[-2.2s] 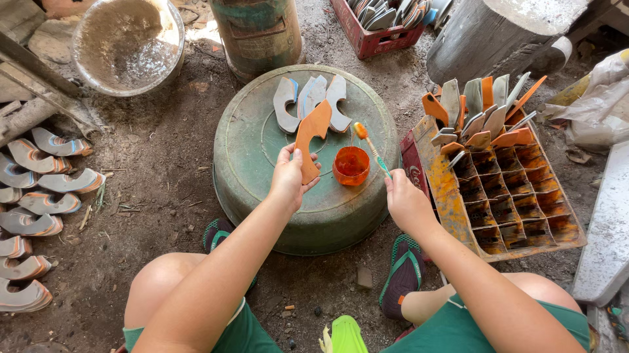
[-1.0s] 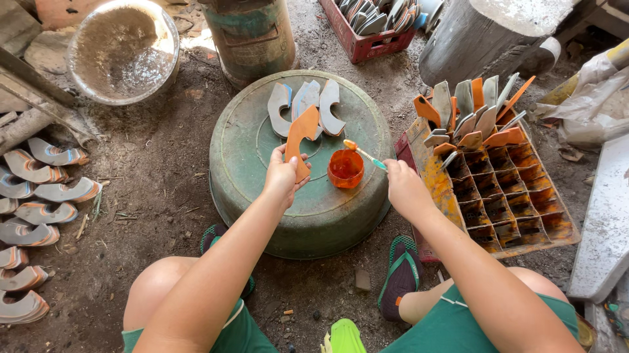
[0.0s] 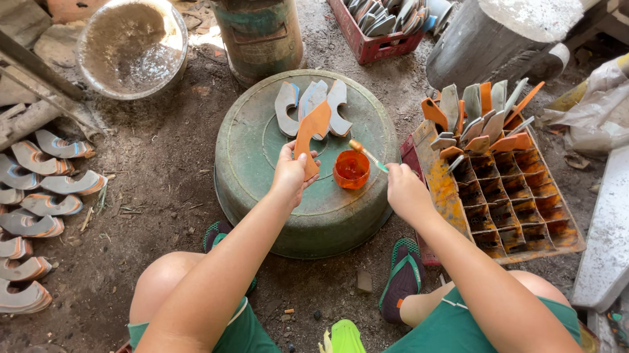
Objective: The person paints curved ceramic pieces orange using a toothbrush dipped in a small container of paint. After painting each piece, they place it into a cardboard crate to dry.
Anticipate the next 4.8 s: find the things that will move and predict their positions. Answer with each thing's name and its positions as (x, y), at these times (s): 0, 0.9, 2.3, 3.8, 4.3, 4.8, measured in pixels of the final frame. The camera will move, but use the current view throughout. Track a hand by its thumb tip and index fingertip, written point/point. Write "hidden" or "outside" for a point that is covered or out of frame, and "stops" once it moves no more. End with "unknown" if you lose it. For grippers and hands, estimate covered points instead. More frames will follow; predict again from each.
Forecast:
curved orange piece: (309, 133) (329, 146) (322, 140) (317, 137) (334, 135) (333, 135)
green and white toothbrush: (375, 162) (373, 147) (358, 151) (355, 151) (378, 136) (361, 148)
left hand: (303, 154)/(302, 144) (320, 163)/(324, 150) (313, 158)/(317, 146) (306, 155)/(311, 145) (324, 157)/(316, 135) (313, 162)/(315, 141)
right hand: (390, 177)/(389, 168) (378, 165)/(379, 159) (374, 167)/(373, 157) (375, 168)/(375, 159) (397, 152)/(393, 143) (391, 154)/(381, 147)

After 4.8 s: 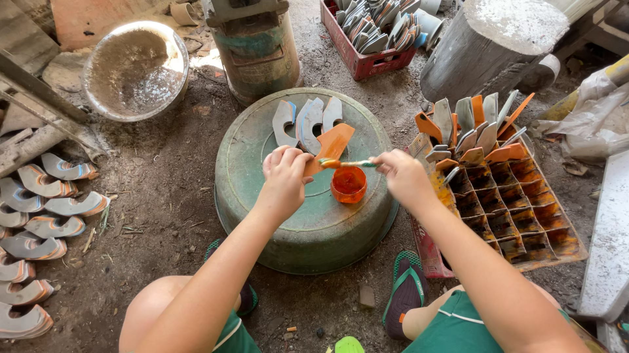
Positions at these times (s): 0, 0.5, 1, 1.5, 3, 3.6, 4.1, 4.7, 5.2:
curved orange piece: (327, 152) (335, 161) (326, 156) (330, 151) (311, 158) stops
green and white toothbrush: (356, 164) (363, 152) (359, 162) (385, 143) (350, 165) (353, 160) (380, 143) (374, 142) (385, 138)
left hand: (308, 179)/(310, 159) (310, 185)/(317, 166) (311, 180)/(310, 159) (308, 181)/(309, 161) (297, 160)/(317, 163) (305, 163)/(321, 164) stops
right hand: (385, 169)/(375, 162) (382, 165)/(377, 157) (384, 168)/(378, 160) (400, 156)/(398, 148) (367, 178)/(363, 168) (369, 172)/(367, 163) (390, 157)/(391, 151) (387, 160)/(386, 153) (394, 152)/(394, 144)

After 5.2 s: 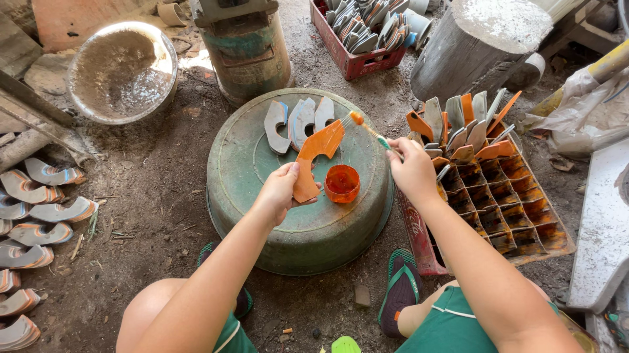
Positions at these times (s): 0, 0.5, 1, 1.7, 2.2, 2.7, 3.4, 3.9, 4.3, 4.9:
curved orange piece: (309, 157) (313, 158) (321, 155) (317, 155) (323, 160) (318, 153) (311, 157) (302, 153) (304, 154) (317, 149)
green and white toothbrush: (377, 137) (377, 139) (351, 171) (348, 168) (369, 145) (361, 150) (342, 162) (355, 151) (363, 144) (375, 122)
left hand: (295, 163)/(310, 167) (297, 166)/(314, 169) (313, 188)/(303, 156) (312, 184)/(298, 146) (313, 189)/(305, 153) (311, 183)/(300, 152) (292, 159)/(305, 162) (282, 158)/(298, 161) (283, 161)/(297, 162) (318, 165)/(320, 170)
right hand: (387, 152)/(387, 143) (385, 155)/(385, 148) (370, 180)/(367, 170) (368, 173)/(363, 163) (384, 161)/(382, 151) (379, 165)/(376, 154) (360, 177)/(360, 170) (370, 167)/(371, 161) (377, 160)/(378, 155) (357, 155)/(359, 150)

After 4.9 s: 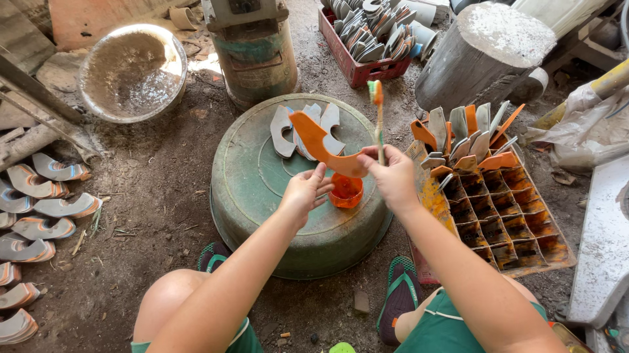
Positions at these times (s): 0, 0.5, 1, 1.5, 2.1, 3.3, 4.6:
curved orange piece: (321, 151) (352, 183) (324, 172) (315, 168) (306, 176) (309, 176) (328, 173)
green and white toothbrush: (379, 126) (379, 127) (360, 158) (336, 184) (367, 173) (364, 181) (371, 164)
left hand: (322, 166)/(324, 172) (327, 196)/(336, 171) (311, 199)/(304, 185) (301, 195)/(299, 179) (295, 200)/(292, 185) (301, 200)/(296, 186) (314, 199)/(310, 183)
right hand: (361, 158)/(364, 153) (373, 160)/(371, 149) (378, 169)/(375, 168) (356, 187)/(358, 187) (377, 176)/(385, 174) (375, 182)/(382, 181) (380, 175)/(383, 171)

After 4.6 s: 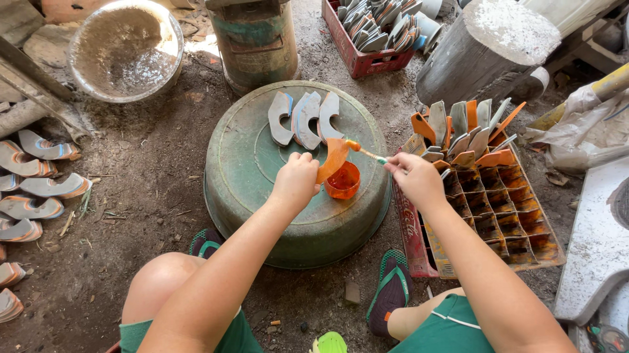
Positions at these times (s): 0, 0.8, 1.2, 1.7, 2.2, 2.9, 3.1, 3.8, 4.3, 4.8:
curved orange piece: (331, 164) (332, 166) (331, 171) (323, 166) (328, 164) (332, 165) (324, 164) (339, 169) (316, 160) (305, 171)
green and white toothbrush: (375, 157) (357, 172) (362, 166) (365, 169) (370, 160) (371, 156) (353, 174) (377, 151) (381, 139) (353, 170)
left hand: (316, 189)/(313, 173) (310, 191)/(311, 176) (310, 191)/(312, 178) (305, 188)/(304, 174) (307, 189)/(307, 174) (310, 190)/(311, 175) (308, 189)/(304, 175) (317, 193)/(315, 179) (315, 154)/(319, 160) (293, 168)/(309, 169)
right hand: (384, 169)/(387, 165) (374, 176)/(375, 172) (375, 174)/(374, 170) (385, 175)/(380, 173) (385, 167)/(383, 163) (386, 166)/(385, 162) (372, 180)/(373, 176) (390, 160)/(391, 158) (394, 152)/(388, 155) (360, 173)/(362, 176)

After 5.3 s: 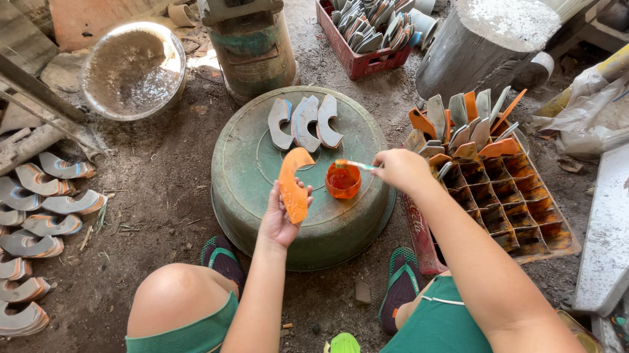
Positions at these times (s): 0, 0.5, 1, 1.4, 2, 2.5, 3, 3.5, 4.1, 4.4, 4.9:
curved orange piece: (289, 182) (299, 185) (302, 184) (315, 189) (305, 184) (302, 186) (306, 186) stops
green and white toothbrush: (362, 166) (356, 168) (380, 163) (354, 170) (360, 165) (344, 178) (367, 163) (368, 157) (409, 127) (365, 173) (360, 170)
left hand: (275, 182)/(296, 181) (284, 187)/(303, 183) (288, 184)/(308, 183) (301, 186)/(320, 182) (291, 184)/(309, 182) (290, 184)/(308, 184) (293, 184)/(312, 184) stops
right hand: (371, 173)/(374, 171) (368, 175)/(373, 175) (394, 169)/(389, 175) (359, 186)/(362, 178) (370, 176)/(374, 172) (357, 175)/(358, 175) (384, 177)/(389, 173) (383, 169)/(386, 163) (414, 151)/(419, 142) (375, 181)/(380, 178) (375, 185)/(374, 181)

